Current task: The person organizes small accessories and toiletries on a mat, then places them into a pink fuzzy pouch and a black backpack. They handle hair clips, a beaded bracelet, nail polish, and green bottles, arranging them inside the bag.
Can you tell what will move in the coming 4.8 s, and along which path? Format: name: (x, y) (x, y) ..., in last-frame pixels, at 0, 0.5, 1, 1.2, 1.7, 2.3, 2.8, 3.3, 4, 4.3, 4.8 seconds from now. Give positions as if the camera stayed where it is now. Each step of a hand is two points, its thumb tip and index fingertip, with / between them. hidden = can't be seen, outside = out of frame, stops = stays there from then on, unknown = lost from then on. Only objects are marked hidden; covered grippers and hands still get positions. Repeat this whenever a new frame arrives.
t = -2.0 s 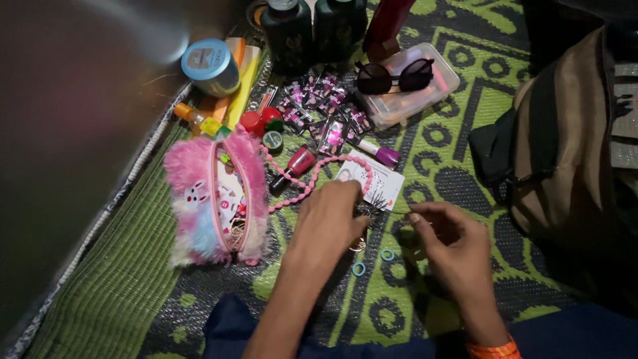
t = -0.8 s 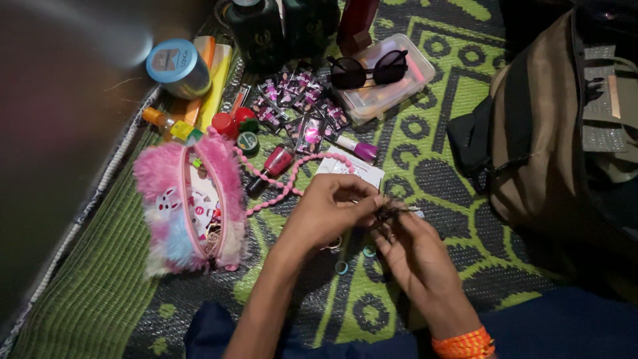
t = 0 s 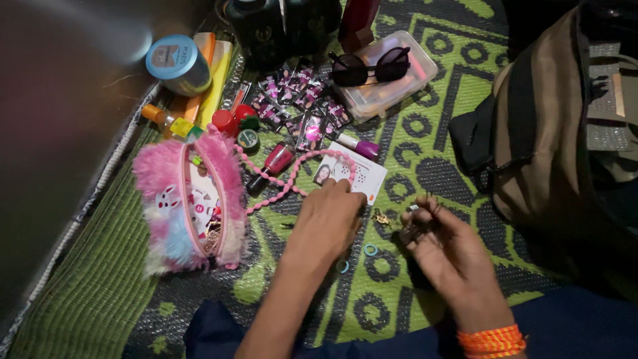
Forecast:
pink fuzzy pouch with beaded strap: (191, 203) (191, 203) (191, 203) (191, 203) (191, 203) (191, 203) (187, 197) (167, 197) (180, 189) (198, 190) (190, 200)
bunch of black bobby pins: (423, 219) (445, 221) (415, 221) (411, 226) (437, 227) (386, 242) (304, 207) (170, 186) (184, 189) (191, 191) (203, 194)
small gold hair clip: (381, 217) hidden hidden hidden hidden (392, 241) (314, 213) hidden hidden hidden hidden
small white claw clip: (413, 208) (413, 208) (413, 208) (413, 208) (413, 208) (413, 208) (413, 208) (413, 208) (413, 208) (413, 208) (398, 226)
small black claw clip: hidden hidden hidden hidden hidden hidden (428, 240) (428, 240) (428, 240) (428, 240) (410, 250)
left hand: (357, 216)/(358, 203) (352, 221)/(352, 219) (408, 213)/(407, 201) (387, 183)/(391, 179) (413, 224)/(414, 234) (395, 210)/(389, 210) (209, 199)/(156, 194) (161, 201)/(134, 209) (188, 196)/(184, 208) (219, 198)/(207, 207) (349, 259)/(335, 228)
right hand: (434, 204)/(423, 205) (461, 201)/(446, 199) (434, 198)/(410, 200) (416, 212)/(399, 209) (453, 201)/(434, 201) (408, 212)/(380, 211) (326, 177)/(282, 178) (180, 162)/(166, 178) (208, 242)/(185, 197) (351, 219)/(356, 196) (400, 234)/(404, 217)

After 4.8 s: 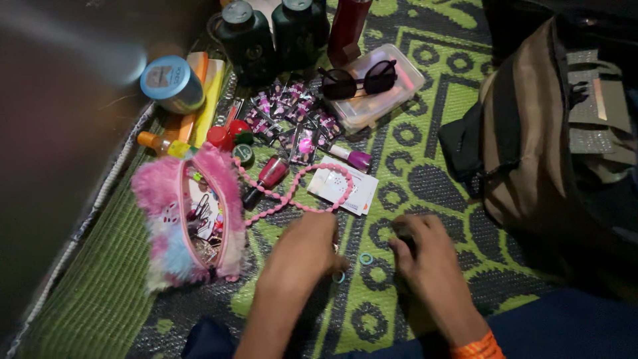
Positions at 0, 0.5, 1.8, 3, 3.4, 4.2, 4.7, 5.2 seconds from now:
pink fuzzy pouch with beaded strap: (189, 218) (189, 218) (189, 218) (183, 206) (174, 210) (170, 216) (170, 211) (179, 210)
rose gold looped hair clip: (336, 246) (336, 246) (337, 230) hidden hidden hidden hidden hidden
small teal hair tie: (366, 259) (366, 259) (344, 235) hidden hidden hidden hidden hidden
small white claw clip: (395, 234) (380, 251) hidden (195, 197) stops
small black claw clip: (402, 256) (386, 265) (340, 247) hidden hidden hidden hidden hidden
slim black hair clip: (289, 238) (289, 238) (289, 238) (289, 238) (268, 227) (218, 200) hidden hidden
left hand: (345, 267)/(330, 238) (306, 226)/(309, 228) (312, 203)/(302, 180) (197, 211)/(185, 204) (174, 205)/(159, 207) (145, 206)/(131, 204) (149, 225)/(140, 229) (207, 281)/(172, 286)
right hand: (395, 241)/(398, 224) (355, 274)/(370, 244) (353, 213)/(329, 214) (272, 243)/(292, 223) (261, 239)/(267, 227) (233, 211)/(236, 194) (199, 279)/(209, 250) (221, 281)/(196, 255)

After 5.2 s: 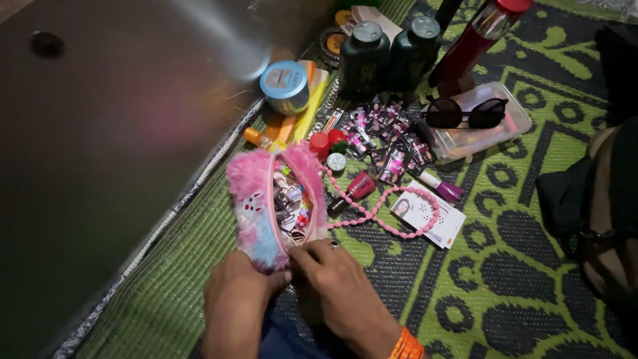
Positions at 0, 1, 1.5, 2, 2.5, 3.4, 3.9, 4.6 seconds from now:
pink fuzzy pouch with beaded strap: (279, 204) (261, 186) (243, 189) (253, 190) (266, 216) (276, 232) (282, 220) (311, 206)
left hand: (286, 278)/(252, 274) (272, 246)/(274, 249) (250, 239)/(184, 232) (285, 221)/(210, 180) (293, 247)/(228, 202) (302, 229)/(230, 219) (293, 216)/(282, 184) (313, 193)/(305, 165)
right hand: (307, 283)/(291, 251) (293, 144)/(295, 136) (288, 157)/(294, 149) (320, 246)/(328, 229) (271, 189)/(276, 176) (308, 178)/(310, 173) (328, 264)/(357, 142) (455, 236)/(432, 241)

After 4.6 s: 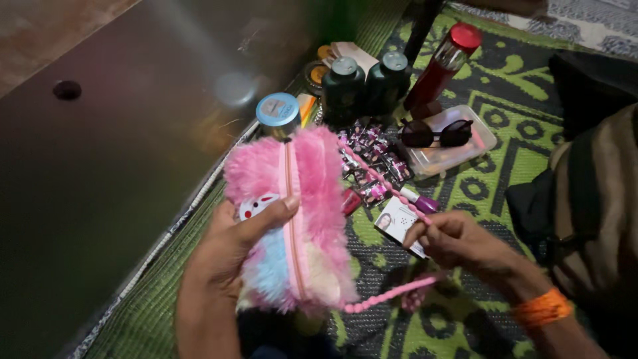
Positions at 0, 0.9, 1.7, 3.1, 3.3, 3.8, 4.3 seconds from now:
pink fuzzy pouch with beaded strap: (289, 221) (348, 259) (311, 247) (375, 220) (368, 207) (345, 197) (385, 183)
left hand: (291, 210)/(285, 187) (345, 254)/(345, 210) (313, 230)/(307, 194) (379, 206)/(356, 180) (383, 204)/(375, 181) (358, 204)/(350, 195) (391, 230)/(367, 199)
right hand: (424, 241)/(406, 248) (368, 286)/(370, 248) (407, 341)/(382, 337) (417, 167)/(405, 187) (424, 172)/(404, 193) (431, 208)/(429, 225) (413, 199)/(410, 224)

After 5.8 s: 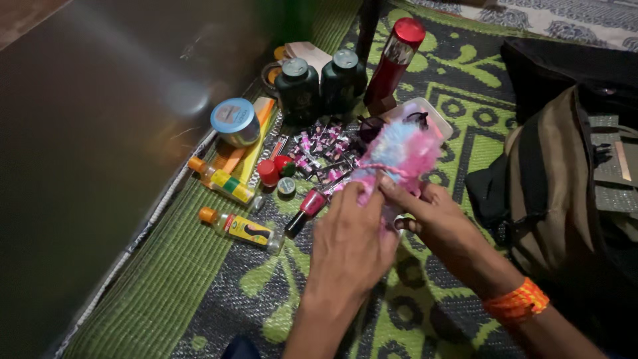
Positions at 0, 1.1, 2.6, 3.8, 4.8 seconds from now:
pink fuzzy pouch with beaded strap: (394, 170) (384, 203) outside outside outside
black and tan bag: (563, 184) (563, 184) outside outside outside
left hand: (389, 228)/(377, 185) (386, 202)/(363, 195) (612, 275)/(620, 268) (620, 299)/(636, 289) (567, 244)/(566, 241)
right hand: (394, 184)/(379, 198) (416, 203)/(415, 201) outside/(624, 234) outside/(604, 267) outside

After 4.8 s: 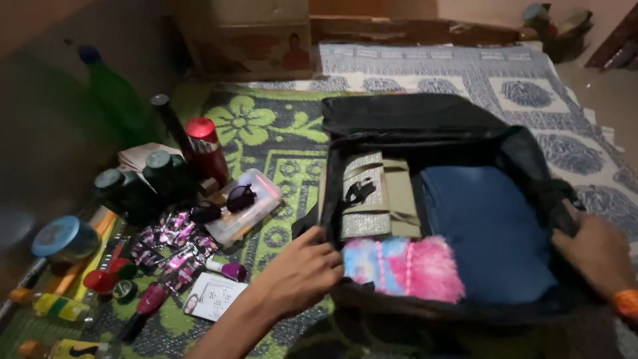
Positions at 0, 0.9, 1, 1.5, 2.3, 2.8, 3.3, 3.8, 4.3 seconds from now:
pink fuzzy pouch with beaded strap: (402, 267) (352, 287) (354, 288) (362, 285) (368, 293) (367, 286) stops
black and tan bag: (444, 219) (404, 232) (410, 233) (409, 231) (414, 234) (408, 235) (410, 229) (413, 232) (414, 233)
left hand: (325, 280)/(327, 277) (323, 336)/(316, 330) (318, 339)/(313, 328) (291, 294)/(290, 292) (313, 277)/(317, 257) (322, 217)/(328, 202) (233, 209)/(223, 194) (286, 205)/(255, 208) (276, 196)/(286, 202)
right hand: (555, 236)/(571, 231) (373, 305)/(345, 280) (379, 298)/(346, 281) (334, 322)/(317, 295) (374, 300)/(349, 282) (450, 215)/(447, 199) (572, 180)/(576, 174) (570, 170)/(573, 165) (380, 187)/(356, 198)

